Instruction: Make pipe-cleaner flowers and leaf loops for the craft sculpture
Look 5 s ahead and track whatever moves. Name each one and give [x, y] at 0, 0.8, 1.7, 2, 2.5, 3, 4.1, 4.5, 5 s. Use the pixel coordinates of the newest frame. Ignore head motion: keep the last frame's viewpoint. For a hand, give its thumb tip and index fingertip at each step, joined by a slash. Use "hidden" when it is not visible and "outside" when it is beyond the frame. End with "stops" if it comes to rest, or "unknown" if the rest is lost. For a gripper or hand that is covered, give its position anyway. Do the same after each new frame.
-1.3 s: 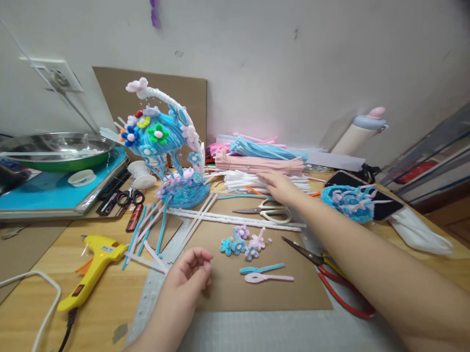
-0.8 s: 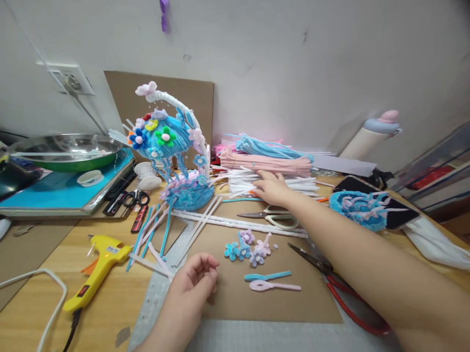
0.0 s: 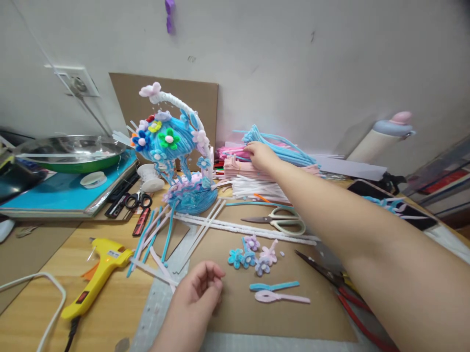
lilac pipe cleaner: hidden hidden hidden hidden hidden hidden hidden [265, 150] [316, 101]
bundle of peach-pink pipe cleaners: [256, 168] [264, 167] [279, 171] [279, 171] [281, 167] [282, 155] [282, 150] [282, 150] [283, 169]
left hand: [224, 279]/[223, 279] [225, 286]/[225, 287] [229, 288]/[229, 292] [229, 288]/[230, 292] [229, 291]/[231, 296] [228, 291]/[231, 297] [229, 295]/[234, 300] stops
right hand: [249, 155]/[241, 151] [258, 172]/[250, 158] [242, 190]/[238, 192] [238, 183]/[237, 179] [259, 172]/[253, 172] [257, 173]/[257, 154] [263, 161]/[264, 160] [268, 148]/[266, 152] [313, 94]/[304, 102]

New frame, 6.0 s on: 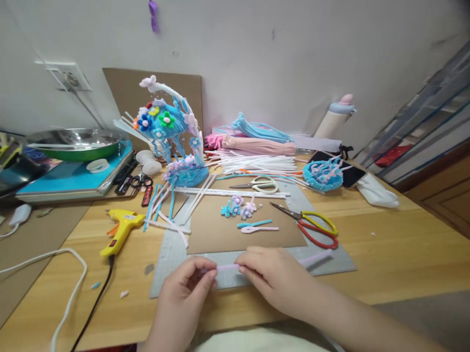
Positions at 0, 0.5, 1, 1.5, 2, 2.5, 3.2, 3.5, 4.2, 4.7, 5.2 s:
lilac pipe cleaner: [270, 266] [241, 280] [224, 277] [223, 277] stops
left hand: [216, 269]/[216, 269] [174, 302]/[181, 304] [141, 323]/[151, 309] [148, 321]/[157, 294] [149, 321]/[158, 292] [147, 322]/[156, 294] [153, 322]/[160, 294] stops
right hand: [243, 268]/[238, 273] [206, 294]/[198, 304] [193, 290]/[174, 294] [192, 291]/[175, 295] [196, 290]/[181, 297] [193, 293]/[176, 297] [196, 292]/[175, 295] [197, 291]/[180, 295] [194, 293]/[184, 299] stops

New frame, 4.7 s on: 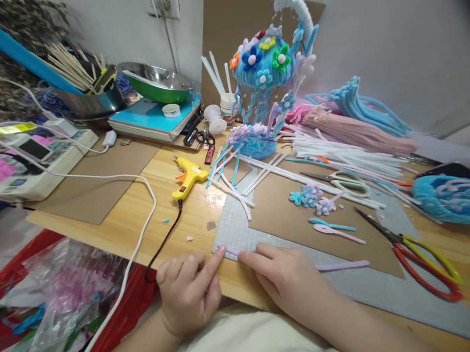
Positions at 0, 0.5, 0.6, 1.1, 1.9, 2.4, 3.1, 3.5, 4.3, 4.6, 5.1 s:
lilac pipe cleaner: [295, 265] [295, 265] [294, 265] [294, 265] [294, 265] [295, 266] [315, 266] [380, 230] [418, 253] [407, 250] [399, 236]
left hand: [213, 272]/[223, 248] [212, 272]/[223, 249] [212, 273]/[223, 249] [213, 276]/[229, 249] [217, 251]/[221, 254] [217, 248]/[221, 255] [243, 244]/[246, 254] [345, 216]/[361, 203] [368, 235]/[389, 220] [351, 234]/[367, 217] [349, 226]/[376, 224]
right hand: [256, 263]/[242, 263] [255, 263]/[241, 262] [256, 263]/[240, 262] [256, 264]/[241, 264] [258, 265]/[242, 266] [257, 265]/[243, 266] [262, 267]/[248, 262] [391, 239]/[363, 231] [393, 246]/[386, 249] [384, 245]/[379, 248] [381, 237]/[369, 219]

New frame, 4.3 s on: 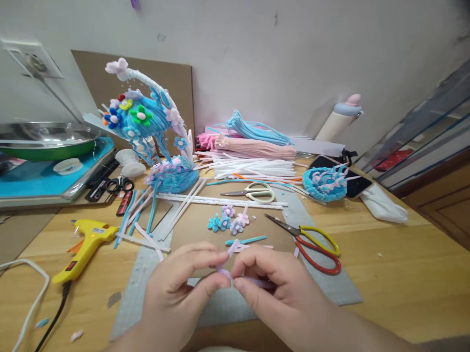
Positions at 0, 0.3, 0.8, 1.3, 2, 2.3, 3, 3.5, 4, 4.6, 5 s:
lilac pipe cleaner: [253, 283] [253, 278] [248, 266] [246, 275] [265, 305] [268, 306] [270, 307] [269, 308] [278, 328] outside [289, 270]
left hand: [226, 275]/[228, 259] [222, 274]/[223, 256] [217, 268]/[223, 266] [227, 252]/[221, 261] [232, 262]/[224, 264] [231, 276]/[230, 275] [232, 271]/[229, 278] [223, 271]/[238, 273] [225, 291]/[230, 290] [223, 297]/[222, 310] [238, 349]/outside
right hand: [238, 282]/[234, 288] [238, 280]/[232, 286] [239, 271]/[232, 254] [232, 255]/[231, 274] [228, 267]/[234, 274] [229, 270]/[236, 273] [228, 272]/[234, 275] [235, 276]/[238, 271] [237, 287]/[240, 290] [236, 298]/[243, 303] [248, 351]/outside

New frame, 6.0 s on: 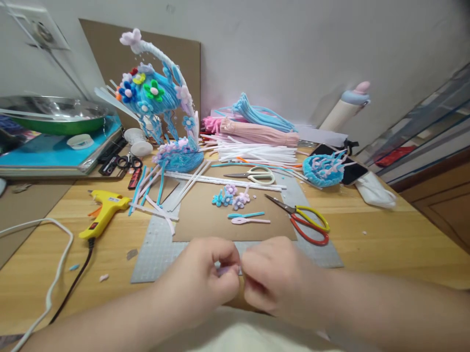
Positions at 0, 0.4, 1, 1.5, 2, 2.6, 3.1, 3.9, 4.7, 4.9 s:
lilac pipe cleaner: [231, 270] [246, 282] [292, 318] [228, 287] [236, 240] [249, 251] [254, 254] [244, 256] [250, 250] [255, 247]
left hand: [233, 275]/[234, 284] [232, 290]/[233, 296] [234, 286]/[232, 296] [236, 288]/[233, 298] [235, 238]/[232, 246] [227, 217]/[223, 221] [231, 230]/[226, 233] [228, 218]/[223, 226] [213, 204]/[210, 207] [214, 206]/[213, 205]
right hand: [248, 275]/[253, 286] [251, 279]/[253, 289] [252, 288]/[253, 292] [252, 292]/[264, 303] [243, 245]/[253, 259] [223, 221]/[225, 222] [224, 227]/[229, 228] [217, 221]/[223, 228] [221, 217]/[225, 227] [226, 216]/[231, 225]

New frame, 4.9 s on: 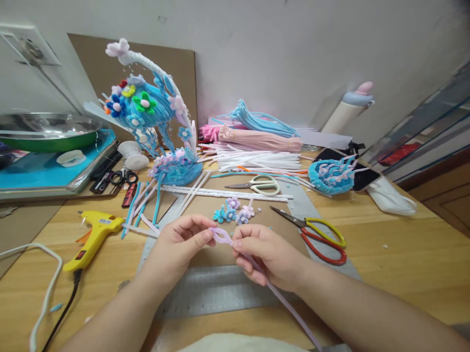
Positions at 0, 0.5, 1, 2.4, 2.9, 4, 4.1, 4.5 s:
lilac pipe cleaner: [269, 284] [276, 289] [274, 288] [273, 292] [234, 244] [252, 268] [250, 268] [245, 266]
pale pink pipe-cleaner loop: hidden hidden hidden hidden hidden [244, 251] [237, 260] [235, 258]
left hand: [216, 231]/[215, 228] [218, 242]/[218, 241] [221, 246]/[220, 226] [227, 249]/[227, 237] [214, 234]/[209, 236] [234, 258]/[230, 255] [228, 255]/[231, 252] [221, 247]/[231, 250]
right hand: [231, 243]/[237, 252] [232, 244]/[237, 256] [230, 246]/[235, 257] [229, 247]/[230, 259] [233, 248]/[236, 257] [264, 256]/[262, 262] [256, 262]/[253, 268] [253, 263]/[251, 271]

